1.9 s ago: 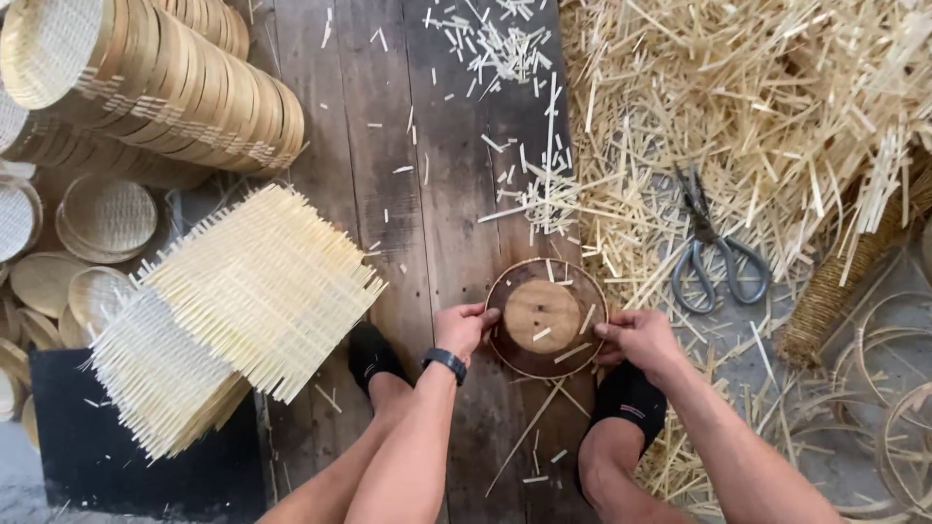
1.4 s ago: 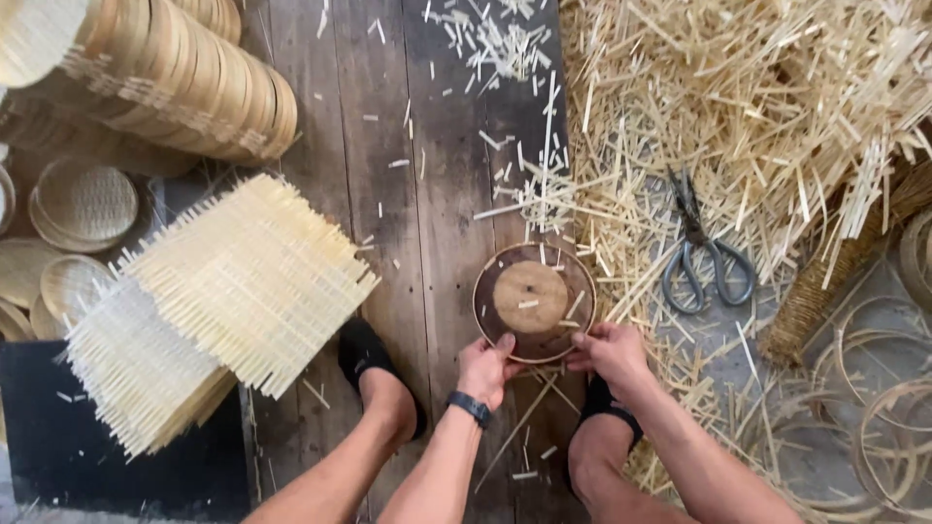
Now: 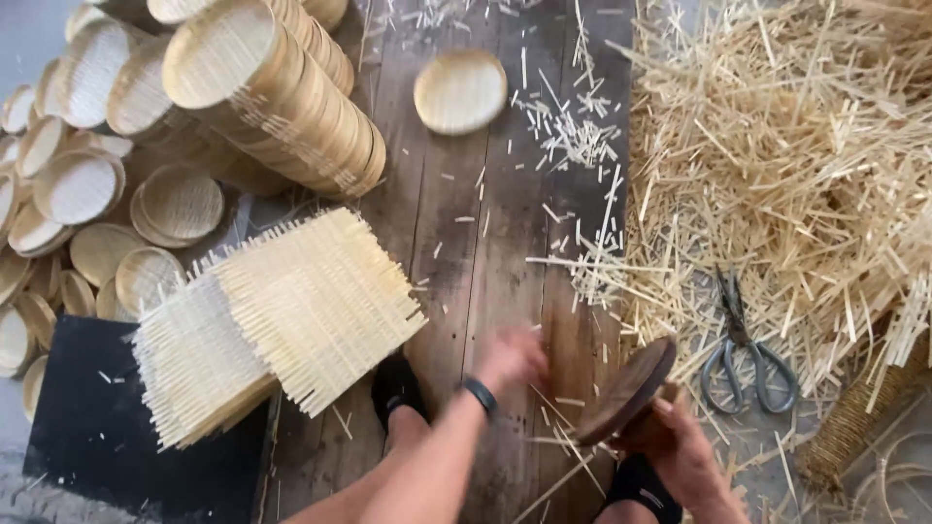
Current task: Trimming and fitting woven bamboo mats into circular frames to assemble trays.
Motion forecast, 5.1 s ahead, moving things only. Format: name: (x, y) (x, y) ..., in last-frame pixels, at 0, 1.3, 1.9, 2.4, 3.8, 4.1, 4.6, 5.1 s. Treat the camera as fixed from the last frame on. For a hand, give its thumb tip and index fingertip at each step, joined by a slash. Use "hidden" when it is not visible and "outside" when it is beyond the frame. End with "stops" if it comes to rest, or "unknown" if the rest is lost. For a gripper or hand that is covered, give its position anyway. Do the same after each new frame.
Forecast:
round woven bamboo tray: (460, 90) (451, 61) (451, 61) (451, 61) (451, 61) hidden hidden hidden
woven bamboo mat: (323, 303) (557, 357) (557, 355) (560, 346) stops
thin bamboo hoop: hidden hidden hidden hidden (670, 468) (636, 501) (604, 381) (606, 425)
left hand: (530, 330)/(540, 349) (556, 429)/(576, 395) (514, 355)/(494, 323) (547, 401)/(577, 362) (624, 376)/(623, 390) (601, 329)/(587, 400) (524, 318)/(535, 343) (565, 343)/(553, 362)
right hand: (665, 402)/(642, 381) (610, 377)/(613, 374) (611, 378)/(612, 375) (762, 406)/(781, 400) (680, 395)/(685, 378) (608, 410)/(608, 390) (675, 355)/(652, 352) (671, 359)/(657, 393)

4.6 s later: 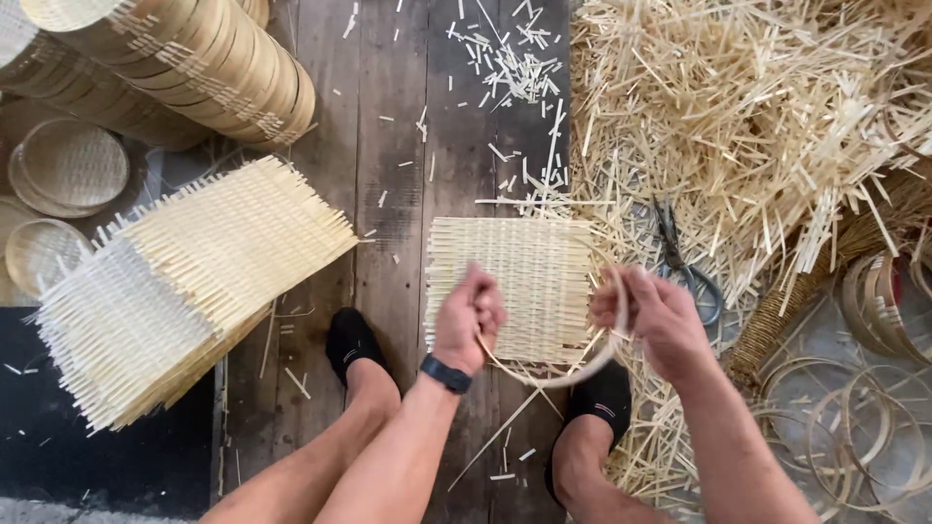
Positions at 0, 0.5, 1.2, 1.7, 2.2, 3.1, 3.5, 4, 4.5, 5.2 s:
thin bamboo hoop: (550, 317) (554, 359) (540, 298) (520, 287) (518, 290) (516, 289) (524, 294) (523, 293) (513, 289) hidden
left hand: (469, 263)/(482, 287) (511, 285)/(500, 305) (452, 261)/(454, 261) (461, 276)/(457, 278) (462, 277)/(459, 271) (461, 281)/(459, 274) (502, 243)/(499, 227) (503, 238)/(510, 237) (504, 229)/(506, 229) (518, 306)/(523, 306)
right hand: (616, 285)/(594, 286) (612, 290)/(599, 324) (619, 282)/(621, 265) (573, 284)/(584, 277) (573, 283)/(583, 277) (568, 283)/(579, 277) (540, 321)/(542, 344) (510, 349)/(522, 368) (525, 234)/(525, 239) (742, 341)/(744, 340)

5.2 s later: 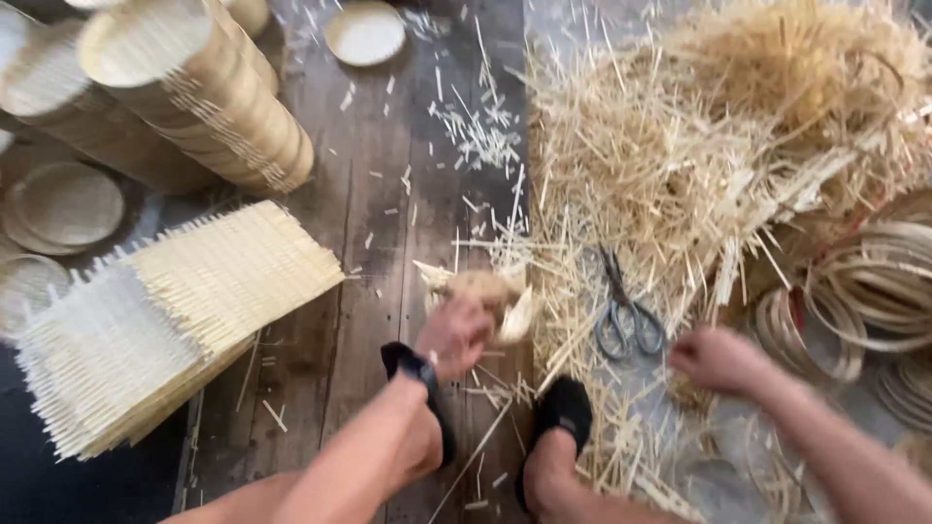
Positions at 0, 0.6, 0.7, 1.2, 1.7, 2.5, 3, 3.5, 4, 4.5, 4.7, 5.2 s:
round dark wooden mold: (478, 295) (483, 325) (493, 329) (508, 334) (509, 338) (507, 340) (497, 337) (489, 334) (490, 333) (487, 336) stops
woven bamboo mat: (475, 303) (490, 323) (502, 326) (514, 329) (515, 330) (510, 329) (503, 327) (494, 325) (494, 323) (493, 326) (498, 330) (499, 332)
blue-handled metal scissors: (622, 307) (634, 341) (636, 361) (564, 330) (571, 322) (568, 321) (566, 327) (564, 324) (561, 326) (556, 317) stops
left hand: (480, 333)/(484, 332) (504, 335)/(463, 295) (504, 348)/(489, 296) (539, 360)/(496, 309) (518, 365)/(508, 310) (519, 360)/(499, 302) (517, 363)/(493, 303) (500, 382)/(513, 315) (504, 369)/(486, 303) (512, 357)/(490, 300) (511, 368)/(505, 309) (510, 372)/(508, 314)
right hand: (671, 360)/(674, 362) (621, 381)/(626, 379) (620, 405)/(629, 399) (574, 359)/(594, 336) (572, 343)/(597, 332) (564, 349)/(594, 332) (568, 348)/(590, 335) (577, 353)/(594, 336) (576, 344)/(594, 340) (563, 343)/(586, 328) stops

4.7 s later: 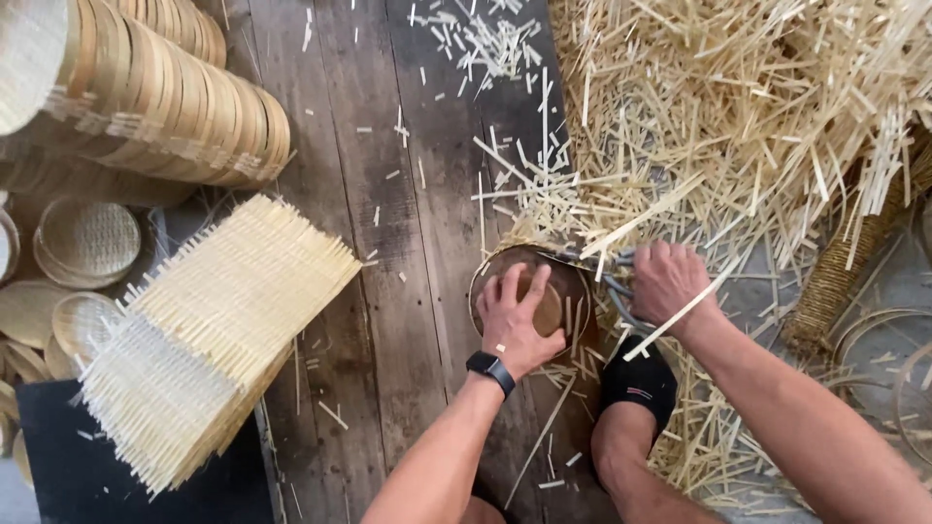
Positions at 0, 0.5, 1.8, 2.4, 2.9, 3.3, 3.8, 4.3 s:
round dark wooden mold: (533, 303) (535, 304) (553, 316) (547, 322) (543, 303) (556, 312) (594, 329) (600, 337)
woven bamboo mat: (532, 303) (534, 304) (552, 316) (547, 322) (543, 303) (546, 294) (518, 328) outside
blue-handled metal scissors: (604, 271) (607, 271) (732, 248) stops
left hand: (561, 333)/(545, 265) (559, 338)/(549, 270) (555, 255)/(543, 251) (497, 305)/(491, 300) (517, 331)/(522, 329) (523, 321)/(520, 305) (474, 310)/(472, 310) (522, 259)/(531, 272)
right hand: (630, 284)/(659, 265) (636, 288)/(655, 265) (601, 300)/(605, 302) (601, 327)/(602, 335) (592, 333)/(590, 336) (592, 315)/(610, 283) (626, 327)/(620, 295) (641, 338)/(634, 299)

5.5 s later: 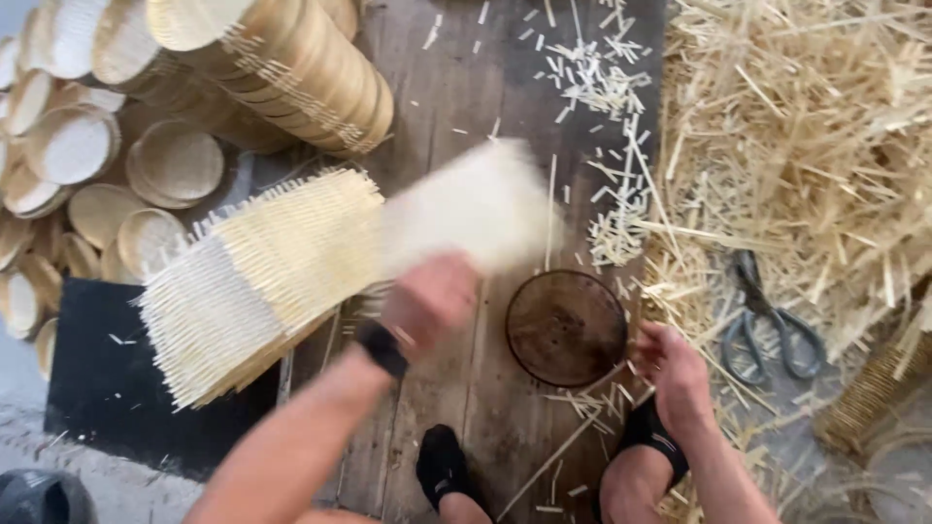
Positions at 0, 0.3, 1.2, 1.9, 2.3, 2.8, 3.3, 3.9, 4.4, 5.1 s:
woven bamboo mat: (469, 215) (590, 317) (577, 325) (583, 308) stops
woven bamboo mat: (466, 208) (585, 293) (414, 214) stops
thin bamboo hoop: hidden hidden hidden outside (914, 374) (666, 446) (629, 480) (578, 330) (568, 321) (577, 313)
left hand: (460, 285)/(465, 281) (558, 353)/(564, 344) (519, 326)/(512, 322) (504, 298)/(473, 275) (738, 389)/(745, 341) (572, 316)/(624, 352) (540, 263)/(548, 343) (510, 262)/(518, 289) (495, 258)/(491, 283) (523, 298)/(518, 291)
right hand: (668, 335)/(648, 331) (693, 329)/(657, 328) (631, 351)/(641, 344) outside (911, 441)/(904, 420) (646, 343)/(657, 321) (586, 332)/(581, 331) (714, 283)/(655, 307) (672, 303)/(662, 357) (641, 319)/(653, 312)

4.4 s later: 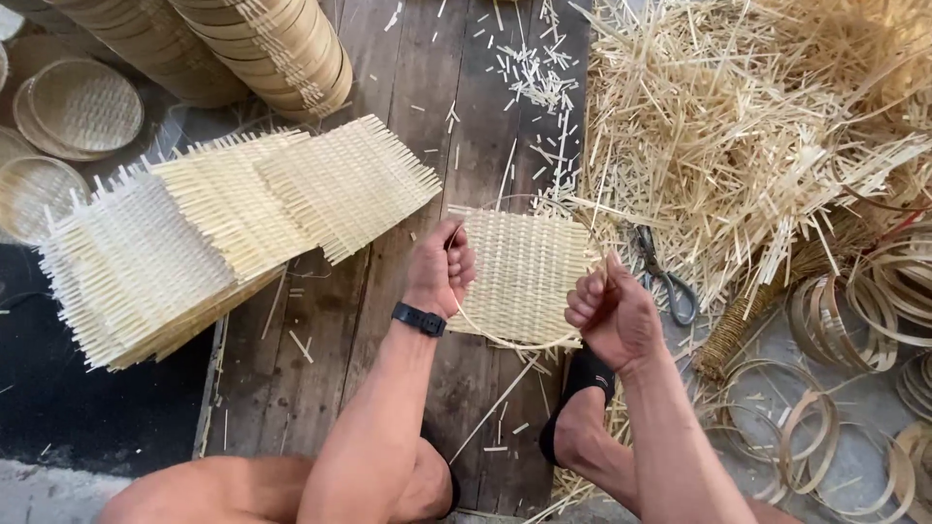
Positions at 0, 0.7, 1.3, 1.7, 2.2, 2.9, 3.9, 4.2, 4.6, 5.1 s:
woven bamboo mat: (518, 277) (518, 277) (518, 277) (518, 277) (518, 277) (538, 262) (529, 269) (530, 274) (534, 268) (513, 291)
thin bamboo hoop: (527, 274) (514, 284) (511, 289) (516, 291) (515, 290) (533, 277) (522, 281) (523, 285) (528, 282) (513, 292)
left hand: (459, 220)/(456, 242) (465, 272)/(458, 267) (460, 283)/(454, 277) (464, 282)/(461, 278) (461, 286)/(458, 281) (520, 230)/(526, 223) (518, 237)/(521, 229) (517, 238)/(519, 230) (513, 234)/(521, 235) (513, 234)/(511, 239)
right hand: (610, 253)/(604, 297) (569, 284)/(577, 279) (564, 289)/(570, 288) (566, 293)/(574, 289) (568, 295)/(576, 290) (494, 325)/(499, 272) (502, 337)/(509, 329) (507, 346)/(509, 333) (494, 321)/(494, 278) (533, 243)/(532, 253)

